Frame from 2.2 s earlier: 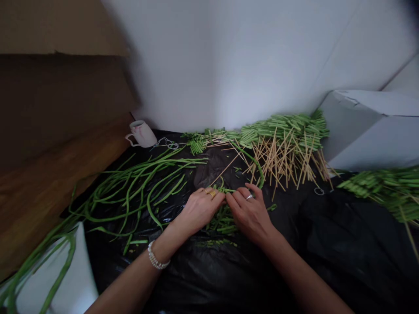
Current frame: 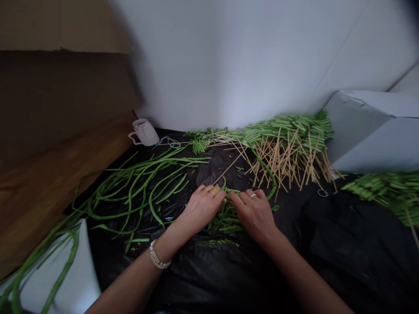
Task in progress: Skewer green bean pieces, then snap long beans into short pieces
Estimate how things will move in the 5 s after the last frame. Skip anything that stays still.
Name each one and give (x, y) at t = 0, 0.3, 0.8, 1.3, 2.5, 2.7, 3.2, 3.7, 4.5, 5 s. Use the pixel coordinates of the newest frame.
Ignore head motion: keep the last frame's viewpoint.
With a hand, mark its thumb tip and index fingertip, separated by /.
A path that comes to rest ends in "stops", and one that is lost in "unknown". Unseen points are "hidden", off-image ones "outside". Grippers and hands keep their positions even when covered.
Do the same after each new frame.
long green bean: (272, 181) (273, 183) (267, 185) (267, 184) (265, 190) (261, 189) (267, 194) (271, 190) (270, 207) (274, 206)
handful of short green bean pieces: hidden hidden (214, 193) (201, 187) (218, 202) (215, 199) (210, 194) (201, 187) (217, 203) (199, 184)
left hand: (223, 200)/(223, 200) (224, 203)/(222, 206) (224, 191)/(225, 201) (222, 189)/(220, 189) (231, 201)/(229, 207) (231, 197)/(227, 207) (229, 197)/(224, 196) (213, 182)/(215, 185) (230, 203)/(226, 209) (214, 180)/(210, 196)
right hand: (232, 200)/(230, 194) (236, 203)/(232, 208) (233, 202)/(227, 200) (231, 201)/(227, 191) (231, 205)/(227, 210) (231, 205)/(227, 210) (231, 205)/(228, 184) (234, 200)/(234, 204) (233, 207)/(228, 211) (237, 203)/(231, 202)

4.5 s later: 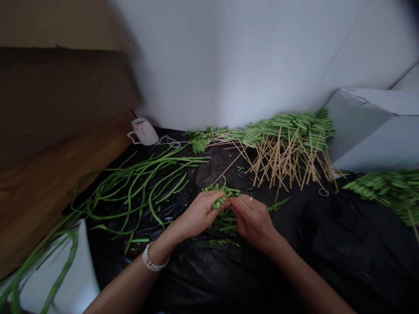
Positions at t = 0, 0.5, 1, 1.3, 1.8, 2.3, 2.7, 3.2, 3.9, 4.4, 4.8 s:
long green bean: (272, 208) (276, 207) (275, 206) (273, 204) (274, 207) (277, 208) (278, 208) (273, 213) (273, 217) (275, 215) (274, 213)
handful of short green bean pieces: (218, 203) (199, 184) (206, 190) (200, 183) (211, 195) (217, 202) (221, 208) (220, 204) (214, 198) (202, 187) (223, 209)
left hand: (230, 203)/(227, 209) (214, 180)/(210, 196) (225, 191)/(220, 193) (214, 181)/(215, 183) (214, 192)/(222, 190) (223, 200)/(226, 199) (221, 202)/(225, 202) (231, 202)/(231, 205) (233, 200)/(229, 198) (215, 183)/(217, 183) (222, 201)/(231, 199)
right hand: (234, 207)/(228, 211) (238, 203)/(232, 203) (235, 200)/(234, 179) (237, 199)/(231, 194) (234, 201)/(231, 198) (237, 202)/(231, 201) (237, 204)/(229, 196) (236, 205)/(231, 210) (234, 205)/(229, 184) (236, 200)/(235, 204) (238, 202)/(235, 208)

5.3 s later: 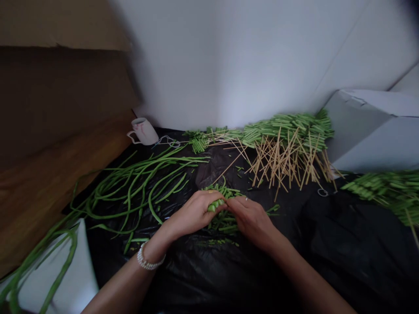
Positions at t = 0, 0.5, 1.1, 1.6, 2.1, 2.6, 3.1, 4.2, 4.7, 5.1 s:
long green bean: (252, 209) (234, 203) (232, 195) (233, 191) (230, 194) (232, 200) (233, 200) (228, 197) stops
handful of short green bean pieces: (215, 205) (210, 197) (206, 190) (217, 201) (222, 208) (215, 201) (215, 198) (221, 209) (220, 209) (214, 204)
left hand: (226, 206)/(226, 208) (226, 195)/(225, 205) (226, 192)/(222, 193) (221, 196)/(228, 191) (218, 205)/(226, 205) (231, 200)/(229, 204) (234, 203)/(229, 198) (212, 209)/(222, 205) (213, 209)/(223, 204) (228, 205)/(227, 207)
right hand: (233, 207)/(228, 214) (234, 205)/(228, 208) (231, 203)/(230, 185) (236, 200)/(236, 205) (238, 204)/(232, 208) (234, 203)/(230, 214) (233, 205)/(230, 180) (232, 204)/(229, 200) (232, 206)/(229, 205) (233, 206)/(225, 208)

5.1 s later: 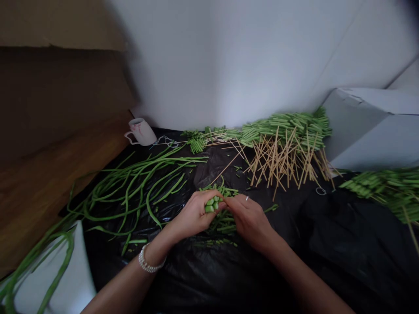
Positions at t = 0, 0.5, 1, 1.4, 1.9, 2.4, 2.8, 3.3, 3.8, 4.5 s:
long green bean: (225, 200) (230, 193) (230, 195) (230, 192) (225, 197) (230, 202) hidden hidden hidden hidden
handful of short green bean pieces: (211, 205) (202, 190) (196, 186) (194, 186) (217, 209) (211, 201) (200, 187) (213, 203) hidden hidden
left hand: (225, 205)/(224, 207) (221, 191)/(219, 193) (215, 184)/(212, 186) (212, 184)/(212, 182) (211, 206)/(224, 203) (228, 203)/(226, 204) (214, 182)/(212, 182) (219, 191)/(222, 176) (175, 177)/(177, 169) (163, 177)/(165, 176)
right hand: (230, 206)/(222, 209) (231, 203)/(226, 187) (231, 198)/(226, 191) (232, 200)/(228, 204) (232, 204)/(227, 204) (233, 203)/(226, 207) (247, 190)/(240, 191) (245, 190)/(238, 191) (240, 194)/(234, 192) (248, 190)/(240, 186)

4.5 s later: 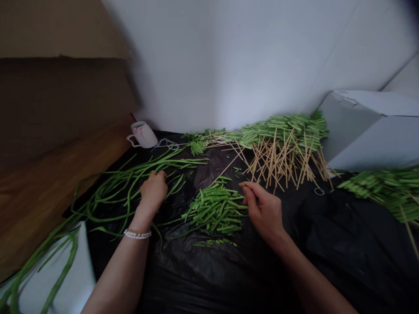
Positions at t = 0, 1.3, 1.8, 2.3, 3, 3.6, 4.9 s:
long green bean: (150, 194) (219, 197) (237, 176) (254, 183) (249, 186) stops
left hand: (164, 178)/(167, 177) (211, 200)/(227, 193) (216, 191)/(223, 187) (224, 204)/(224, 209) (200, 176)/(200, 178) (228, 205)/(235, 203) (229, 208)/(233, 213)
right hand: (246, 190)/(239, 186) (229, 201)/(221, 198) (236, 193)/(234, 193) (244, 189)/(243, 189) (233, 198)/(234, 201) (235, 194)/(237, 195) (239, 191)/(239, 194)

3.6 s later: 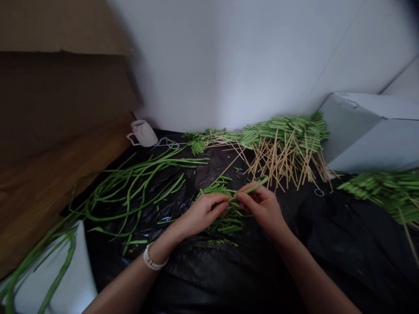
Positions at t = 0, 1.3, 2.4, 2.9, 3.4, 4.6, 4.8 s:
long green bean: (255, 187) (255, 186) (266, 198) (264, 214) (250, 188) (256, 198) (255, 198)
left hand: (230, 205)/(237, 203) (232, 208)/(236, 213) (226, 193)/(228, 201) (227, 192)/(226, 201) (221, 188)/(221, 199) (220, 189)/(226, 188) (222, 190)/(225, 194)
right hand: (237, 194)/(239, 195) (242, 191)/(241, 194) (227, 208)/(223, 207) (226, 210)/(223, 207) (241, 193)/(239, 197) (228, 205)/(231, 203) (227, 206)/(230, 204)

